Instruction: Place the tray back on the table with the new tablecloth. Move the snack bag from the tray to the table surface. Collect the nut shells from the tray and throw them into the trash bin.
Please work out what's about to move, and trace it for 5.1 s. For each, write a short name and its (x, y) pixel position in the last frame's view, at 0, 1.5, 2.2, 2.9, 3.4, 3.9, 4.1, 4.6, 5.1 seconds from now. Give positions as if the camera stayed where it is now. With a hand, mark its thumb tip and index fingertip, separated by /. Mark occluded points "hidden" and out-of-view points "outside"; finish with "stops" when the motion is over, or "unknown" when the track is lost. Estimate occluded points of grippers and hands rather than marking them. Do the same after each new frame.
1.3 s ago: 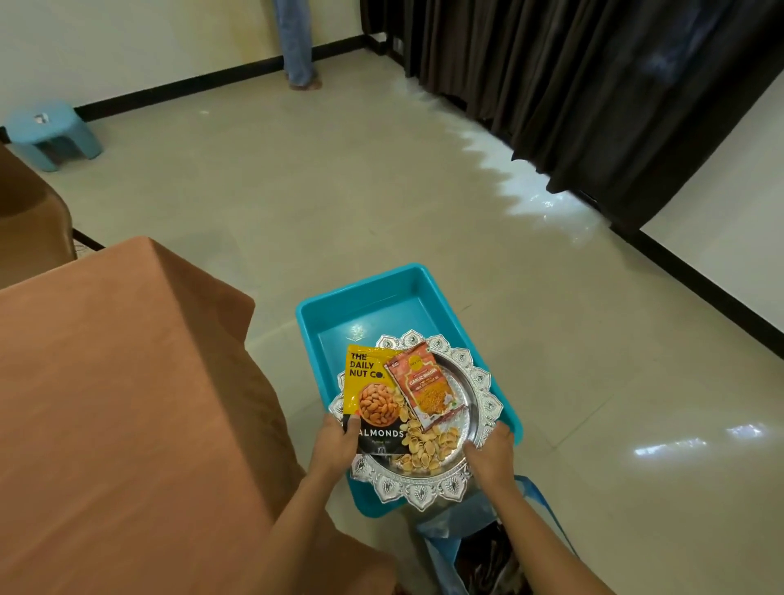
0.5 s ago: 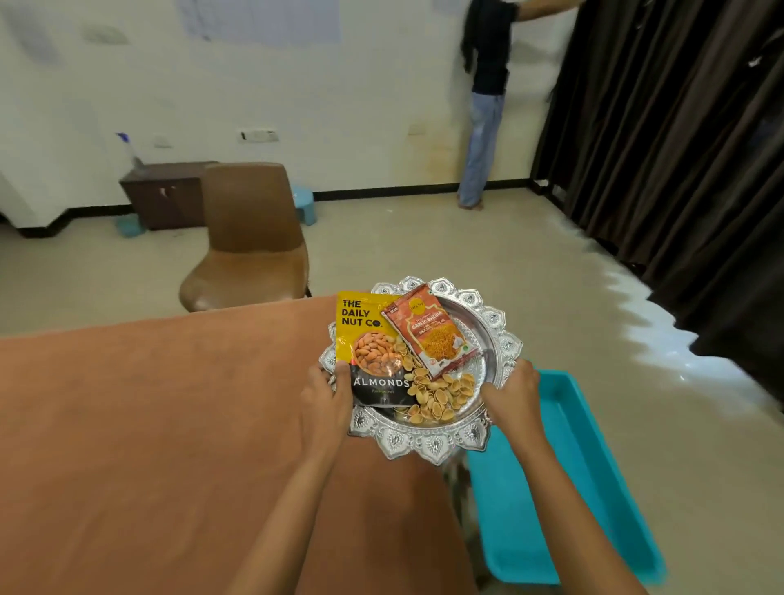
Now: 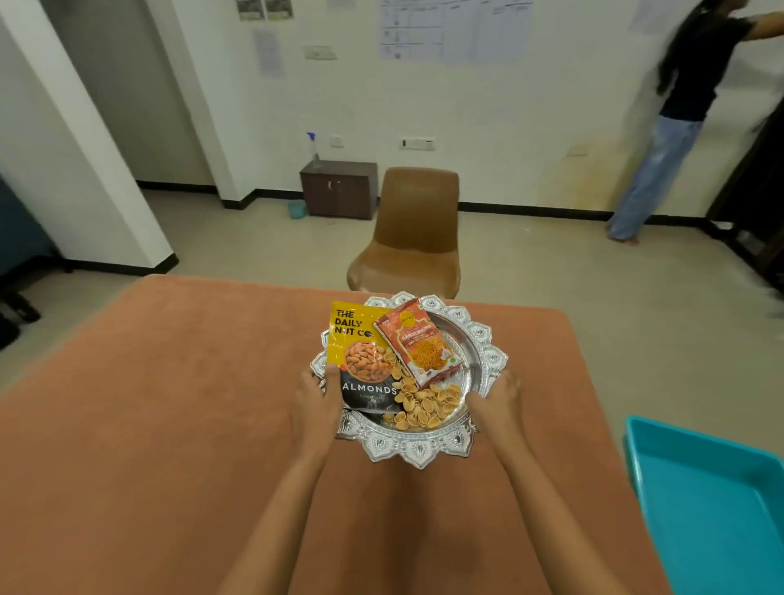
ornate silver tray: (409, 378) (254, 388) stops
yellow almond bag: (365, 356) (227, 382) (226, 382) (221, 320) (245, 313) (425, 425) (424, 437) (411, 426) (411, 426)
red-orange snack packet: (419, 342) (283, 359) (278, 358) (267, 315) (346, 311) (498, 441) (496, 447) (484, 433) (484, 433)
large handful of nut shells: (424, 404) (264, 410) (264, 410) (264, 410) (264, 410) (264, 410) (264, 410) (264, 410) (238, 416)
left hand: (324, 363)/(319, 377) (243, 502)/(234, 488) (207, 388)/(181, 386) (197, 340)/(195, 326) (241, 328)/(230, 316) (412, 428)/(407, 409) (407, 436)/(382, 406) (271, 352)/(279, 345) (202, 399)/(205, 383)
right hand: (472, 392)/(489, 380) (323, 483)/(332, 456) (277, 357)/(290, 352) (256, 327)/(265, 304) (343, 323)/(351, 315) (498, 458)/(502, 448) (496, 462)/(520, 449) (319, 342)/(322, 330) (217, 417)/(229, 379)

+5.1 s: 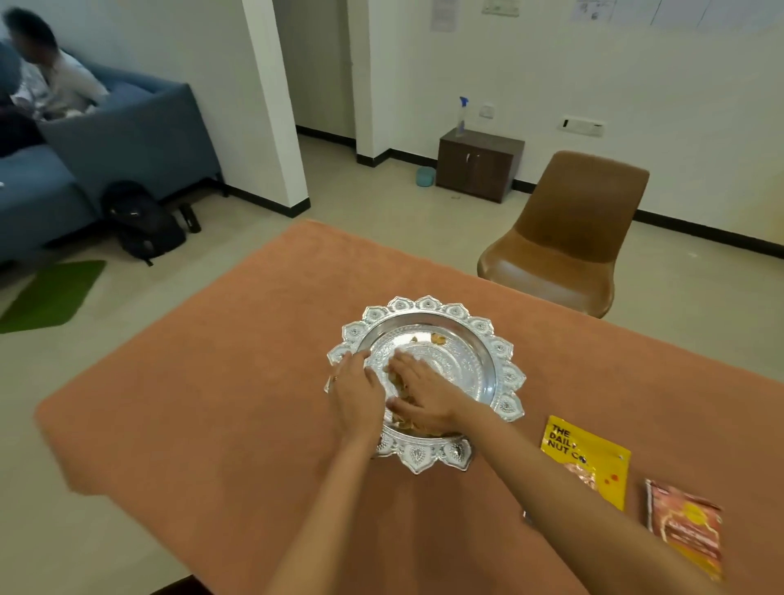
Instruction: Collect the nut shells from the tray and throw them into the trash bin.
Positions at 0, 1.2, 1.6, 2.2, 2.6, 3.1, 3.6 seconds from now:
large handful of nut shells: (403, 405) (403, 366) (403, 368) (380, 357) (367, 357) (360, 356) (393, 364)
left hand: (366, 371)/(369, 355) (379, 334)/(403, 321) (387, 341)/(397, 333) (373, 338)/(381, 331) (359, 333)/(368, 326) (352, 332)/(362, 324) (377, 337)/(393, 327)
right hand: (384, 399)/(390, 357) (399, 338)/(395, 350) (400, 337)/(389, 329) (452, 330)/(437, 330) (382, 392)/(385, 376) (374, 396)/(376, 385) (416, 342)/(419, 347)

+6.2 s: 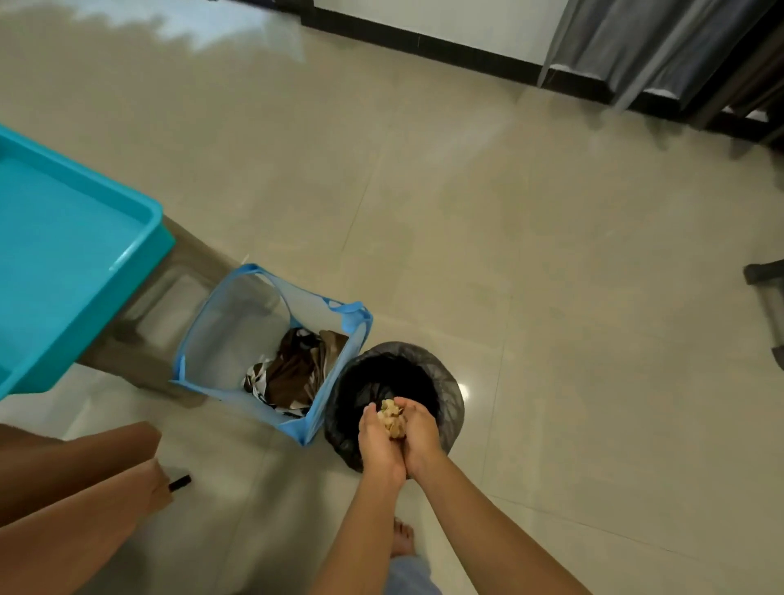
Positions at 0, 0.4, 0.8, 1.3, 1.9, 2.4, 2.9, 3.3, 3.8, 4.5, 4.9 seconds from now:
large handful of nut shells: (392, 418) (381, 402) (381, 402) (381, 402) hidden hidden hidden hidden hidden hidden hidden
right hand: (402, 413)/(390, 407) (410, 401)/(398, 400) (404, 397)/(409, 381) (167, 365)/(141, 378) unknown

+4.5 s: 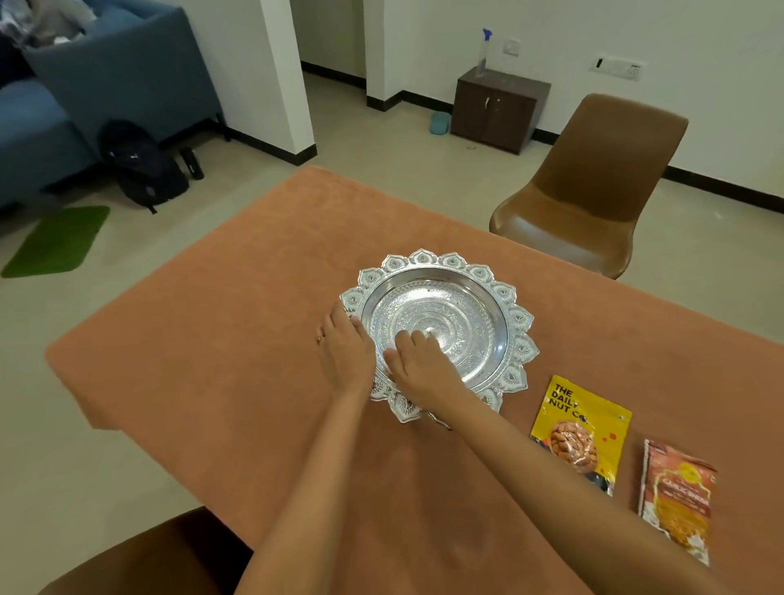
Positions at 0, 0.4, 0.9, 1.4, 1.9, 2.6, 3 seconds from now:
small handful of nut shells: hidden hidden (405, 319) (386, 322) (366, 325) (375, 328) (379, 330)
left hand: (351, 320)/(337, 303) (352, 324)/(344, 306) (394, 295)/(416, 295) (405, 301)/(417, 297) (356, 299)/(364, 296) (358, 300)/(376, 299) (358, 303)/(375, 303)
right hand: (387, 349)/(399, 357) (378, 359)/(402, 383) (410, 284)/(406, 312) (406, 299)/(394, 306) (417, 308)/(440, 286) (475, 363)/(468, 367) (399, 389)/(399, 375)

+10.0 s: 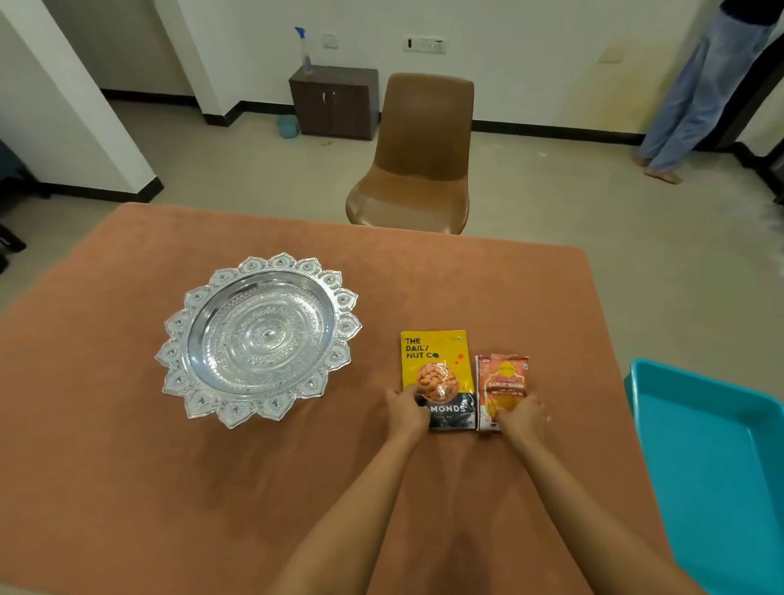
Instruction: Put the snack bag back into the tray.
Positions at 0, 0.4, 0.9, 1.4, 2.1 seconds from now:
yellow almond bag: (437, 379) (429, 360) (236, 328) (231, 321) (233, 317)
red-orange snack packet: (502, 391) (485, 382) (376, 291) (294, 317) (298, 325)
left hand: (426, 412)/(429, 395) (406, 371)/(414, 351) (201, 338)/(202, 318) (249, 340)/(245, 319) (247, 338)/(236, 319)
right hand: (499, 417)/(519, 407) (481, 387)/(483, 385) (365, 286)/(362, 290) (276, 319)/(293, 310) (270, 324)/(271, 292)

